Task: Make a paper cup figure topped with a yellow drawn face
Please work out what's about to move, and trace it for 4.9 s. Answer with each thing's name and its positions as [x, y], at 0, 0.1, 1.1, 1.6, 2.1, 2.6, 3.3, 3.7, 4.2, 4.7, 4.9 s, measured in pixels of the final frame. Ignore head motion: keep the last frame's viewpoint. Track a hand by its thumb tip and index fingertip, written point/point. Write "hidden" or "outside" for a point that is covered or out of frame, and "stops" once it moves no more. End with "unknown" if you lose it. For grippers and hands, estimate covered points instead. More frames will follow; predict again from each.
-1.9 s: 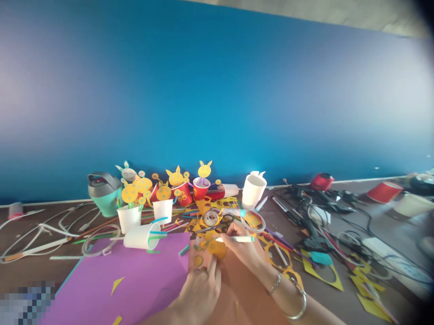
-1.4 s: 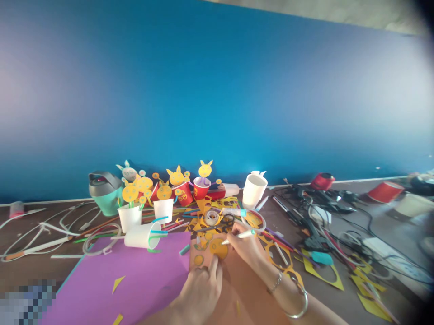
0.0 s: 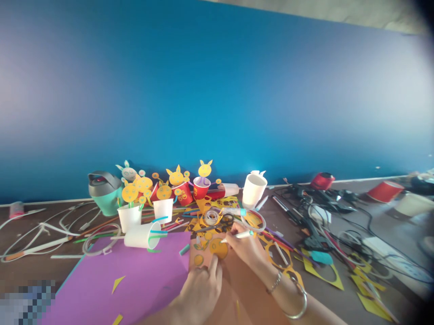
left hand: [210, 279]/[220, 261] [210, 279]/[219, 261] [210, 279]/[220, 262] [210, 280]/[221, 260] [211, 281]/[220, 261] [210, 279]/[220, 261] [210, 280]/[221, 262] [206, 278]/[219, 260] [202, 277]/[216, 257] stops
right hand: [230, 234]/[234, 240] [230, 233]/[234, 240] [232, 235]/[234, 240] [230, 236]/[231, 243] [222, 236]/[226, 243] [221, 236]/[226, 241] [226, 236]/[229, 241] [228, 235]/[230, 243] [227, 234]/[231, 243] [228, 237]/[232, 246] [228, 238]/[232, 245]

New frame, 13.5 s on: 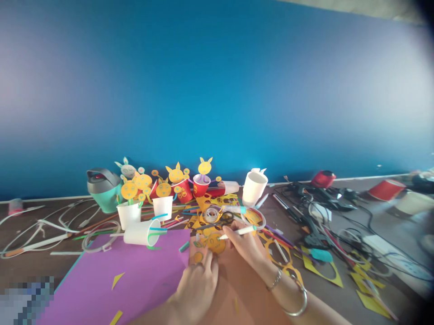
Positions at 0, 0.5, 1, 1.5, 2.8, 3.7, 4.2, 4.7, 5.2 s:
right hand: [226, 229]/[229, 240] [226, 235]/[229, 242] [227, 238]/[228, 242] [227, 235]/[232, 242] [227, 236]/[230, 243] [227, 236]/[230, 242] [225, 235]/[229, 243] [228, 229]/[233, 238] [230, 229]/[234, 239]

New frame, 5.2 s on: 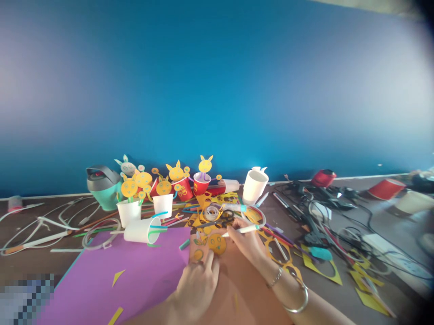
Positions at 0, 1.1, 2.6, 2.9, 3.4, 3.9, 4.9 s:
white marker pen: [241, 230] [236, 234] [236, 234] [236, 234] [236, 234] [236, 234] [231, 236]

